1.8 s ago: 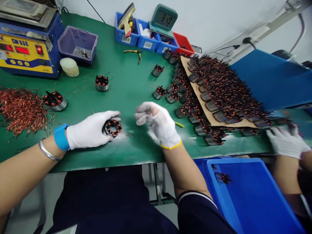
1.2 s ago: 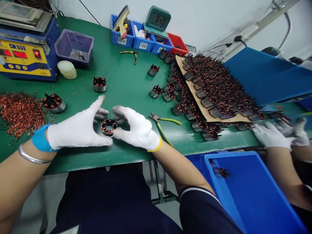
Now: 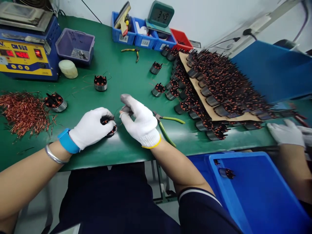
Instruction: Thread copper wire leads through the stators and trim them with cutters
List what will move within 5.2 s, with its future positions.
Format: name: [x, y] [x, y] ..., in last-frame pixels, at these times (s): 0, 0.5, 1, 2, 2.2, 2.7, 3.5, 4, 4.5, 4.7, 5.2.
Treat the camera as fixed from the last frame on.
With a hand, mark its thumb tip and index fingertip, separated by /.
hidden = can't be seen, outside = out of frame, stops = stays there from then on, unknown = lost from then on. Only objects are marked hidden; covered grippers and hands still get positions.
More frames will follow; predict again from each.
black stator with copper windings: [109, 126] [111, 129] [108, 132] [108, 130] [112, 129] [112, 132] [110, 132] [109, 132] [110, 133] [110, 135] [109, 123]
left hand: [114, 122]/[114, 120] [115, 115]/[114, 115] [113, 119]/[109, 117] [109, 113]/[108, 101] [116, 119]/[111, 98] [110, 125]/[116, 102] [109, 120]/[111, 102] [110, 119]/[109, 102] [108, 117]/[110, 102] [109, 120]/[111, 103] [113, 132]/[111, 93]
right hand: [122, 114]/[121, 97] [130, 113]/[127, 111] [126, 116]/[120, 111] [114, 128]/[117, 104] [117, 127]/[119, 102] [124, 114]/[127, 95] [124, 119]/[120, 117] [123, 114]/[123, 102] [122, 115]/[119, 107] [123, 114]/[119, 112] [132, 118]/[127, 114]

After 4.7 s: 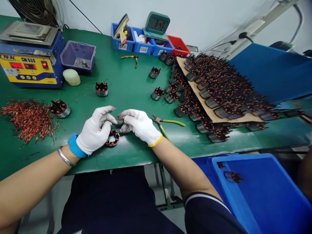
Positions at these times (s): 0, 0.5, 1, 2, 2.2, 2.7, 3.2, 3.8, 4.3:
black stator with copper windings: [112, 138] [111, 127] [109, 126] [115, 125] [117, 127] [124, 131] [121, 137] stops
left hand: [111, 125]/[112, 109] [114, 136]/[111, 98] [115, 134]/[106, 96] [114, 118]/[113, 109] [119, 128]/[119, 120] [112, 137]/[130, 126] [125, 144]/[129, 136] [119, 123]/[125, 142] [121, 165]/[119, 154]
right hand: [124, 118]/[120, 116] [133, 122]/[128, 118] [126, 140]/[120, 131] [126, 124]/[123, 124] [128, 125]/[126, 125] [135, 133]/[134, 135] [134, 132]/[134, 137] [136, 128]/[132, 129] [133, 135]/[133, 139]

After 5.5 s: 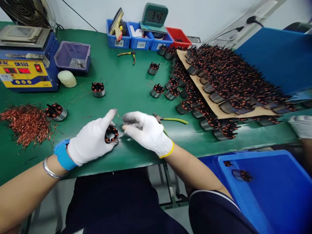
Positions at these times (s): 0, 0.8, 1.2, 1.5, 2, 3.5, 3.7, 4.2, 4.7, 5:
black stator with copper windings: [111, 135] [110, 135] [109, 135] [109, 135] [111, 136] [117, 125] [118, 140] [114, 134] [112, 137] [111, 138]
left hand: [115, 137]/[116, 110] [117, 138]/[107, 105] [112, 140]/[111, 107] [113, 139]/[113, 108] [115, 140]/[116, 112] [115, 147]/[116, 127] [113, 146]/[104, 142] [114, 149]/[107, 149] [119, 144]/[116, 115] [119, 145]/[116, 122]
right hand: [121, 130]/[120, 122] [128, 114]/[125, 98] [130, 118]/[127, 106] [123, 134]/[115, 128] [122, 136]/[120, 134] [129, 130]/[129, 133] [128, 133]/[129, 134] [127, 131]/[127, 134] [137, 117]/[130, 112] [124, 130]/[124, 134]

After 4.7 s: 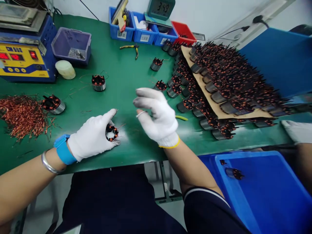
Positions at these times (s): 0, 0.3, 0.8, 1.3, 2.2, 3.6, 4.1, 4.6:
black stator with copper windings: [112, 133] [111, 134] [109, 129] [110, 128] [116, 119] [126, 130] [114, 132] [107, 134]
left hand: [119, 140]/[116, 110] [119, 141]/[116, 118] [117, 134]/[107, 127] [118, 132]/[111, 121] [111, 126]/[108, 128] [132, 134]/[118, 121] [124, 138]/[116, 134] [120, 142]/[107, 133]
right hand: [140, 113]/[133, 107] [125, 126]/[124, 131] [113, 125]/[121, 132] [117, 125]/[115, 112] [110, 128]/[116, 114] unknown

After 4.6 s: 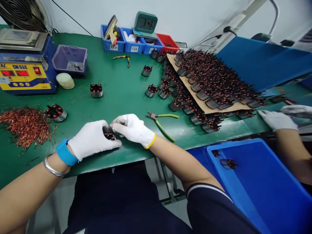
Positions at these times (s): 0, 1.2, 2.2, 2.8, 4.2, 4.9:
green-handled cutters: [160, 122] [164, 126] [132, 127] [128, 129] stops
left hand: [121, 142]/[109, 135] [119, 130]/[114, 130] [118, 131]/[114, 130] [119, 138]/[111, 130] [117, 138]/[104, 137] [117, 138]/[104, 137]
right hand: [112, 127]/[115, 129] [166, 128]/[165, 121] [134, 129]/[137, 127] [128, 130]/[136, 129] [126, 130]/[135, 129] [124, 130]/[133, 128]

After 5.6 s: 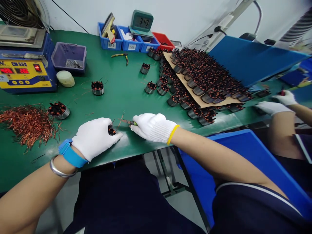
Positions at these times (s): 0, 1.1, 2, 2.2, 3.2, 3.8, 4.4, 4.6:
green-handled cutters: [134, 124] [134, 121] [148, 117] [149, 118] [159, 116] [132, 140] stops
left hand: [122, 133]/[108, 132] [121, 134]/[109, 124] [111, 132]/[107, 116] [115, 134]/[109, 111] [111, 130]/[107, 128] [115, 123]/[111, 124] [114, 123]/[112, 124] [115, 129]/[109, 124]
right hand: [132, 125]/[138, 123] [133, 122]/[141, 121] [145, 120]/[150, 113] [145, 119]/[150, 112] [150, 115]/[149, 110] [133, 150]/[123, 138] [134, 150]/[122, 141] [131, 149]/[121, 138]

